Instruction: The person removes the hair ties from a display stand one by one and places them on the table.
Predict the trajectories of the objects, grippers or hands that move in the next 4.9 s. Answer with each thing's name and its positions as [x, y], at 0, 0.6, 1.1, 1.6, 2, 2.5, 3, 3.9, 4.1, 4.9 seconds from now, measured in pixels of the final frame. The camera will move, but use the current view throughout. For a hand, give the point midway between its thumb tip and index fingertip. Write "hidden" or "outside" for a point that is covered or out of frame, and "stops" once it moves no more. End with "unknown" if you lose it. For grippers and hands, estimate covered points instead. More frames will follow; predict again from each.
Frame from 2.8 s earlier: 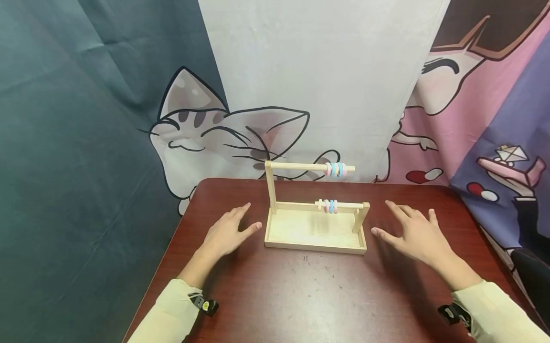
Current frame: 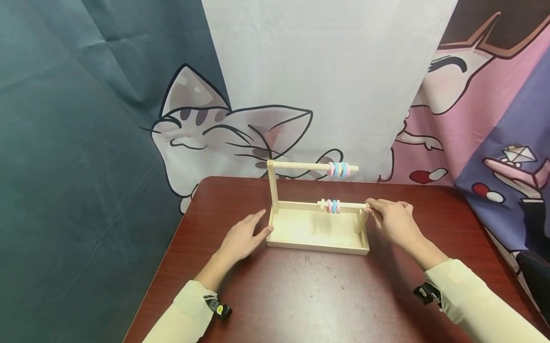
cream hair tie: [323, 204] [323, 204] [323, 204] [323, 204] [323, 204] [323, 204] [321, 206] [311, 207] [309, 208] [296, 222]
left hand: [268, 219] [286, 213] [299, 210] [311, 207] [321, 204] [326, 205] [324, 205] [314, 208] [311, 209] [304, 222]

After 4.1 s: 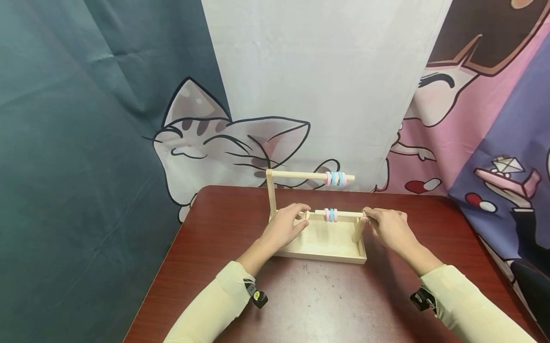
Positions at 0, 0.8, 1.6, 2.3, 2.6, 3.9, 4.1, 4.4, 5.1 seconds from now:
cream hair tie: [307, 215] [294, 229] [291, 254] [286, 271] stops
left hand: [309, 217] [301, 229] [293, 258] [287, 280] [286, 283] [286, 281] [290, 277] [295, 270] [299, 245]

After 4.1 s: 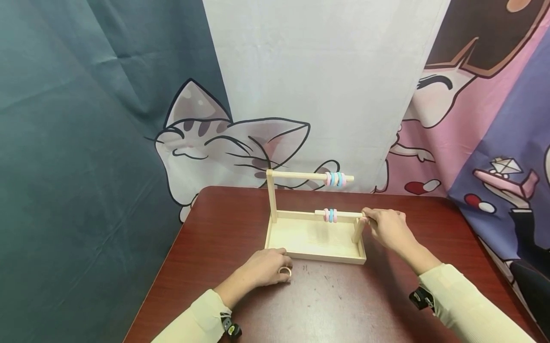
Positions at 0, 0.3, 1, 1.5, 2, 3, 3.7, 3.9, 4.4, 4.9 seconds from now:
left hand: [290, 277] [295, 269] [298, 244] [299, 230] [303, 220] [317, 217] [325, 212] [326, 211] [330, 216] [327, 216]

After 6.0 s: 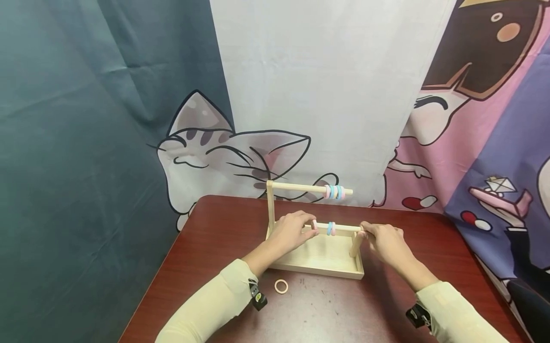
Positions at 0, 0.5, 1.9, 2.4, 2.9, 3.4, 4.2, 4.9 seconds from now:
pink hair tie: [315, 226] [310, 226] [298, 236] [298, 248] [301, 255] [304, 267] [306, 283] [306, 288]
left hand: [317, 227] [313, 227] [302, 237] [303, 252] [306, 257] [308, 271] [307, 289] [305, 295]

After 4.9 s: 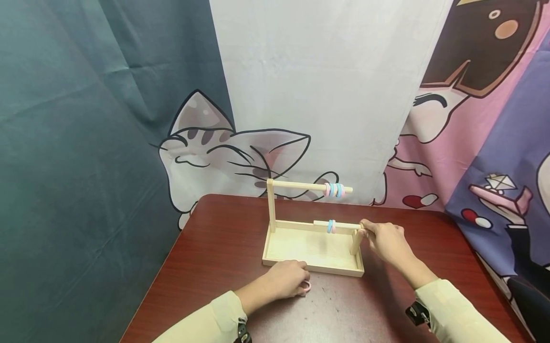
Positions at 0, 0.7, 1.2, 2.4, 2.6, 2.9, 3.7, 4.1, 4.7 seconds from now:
blue hair tie: [330, 227] [330, 227] [330, 227] [330, 227] [330, 227] [330, 227] [325, 225] [321, 225] [316, 224]
left hand: [305, 292] [310, 286] [310, 257] [320, 225] [324, 225] [330, 225] [328, 226] [324, 226] [319, 226]

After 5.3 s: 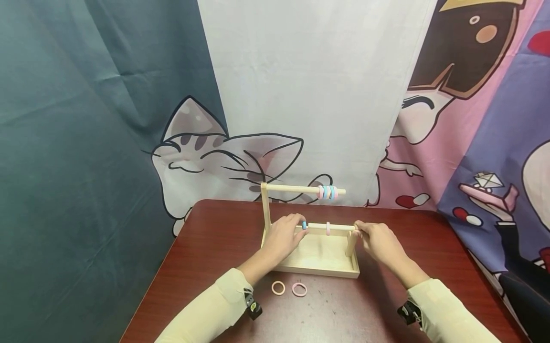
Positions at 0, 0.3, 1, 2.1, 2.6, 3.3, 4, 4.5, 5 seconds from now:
blue hair tie: [304, 225] [302, 227] [299, 242] [316, 272] [319, 285] [320, 293] stops
left hand: [307, 229] [305, 229] [300, 243] [318, 276] [321, 291] [320, 295] [319, 295] [328, 287] [320, 262]

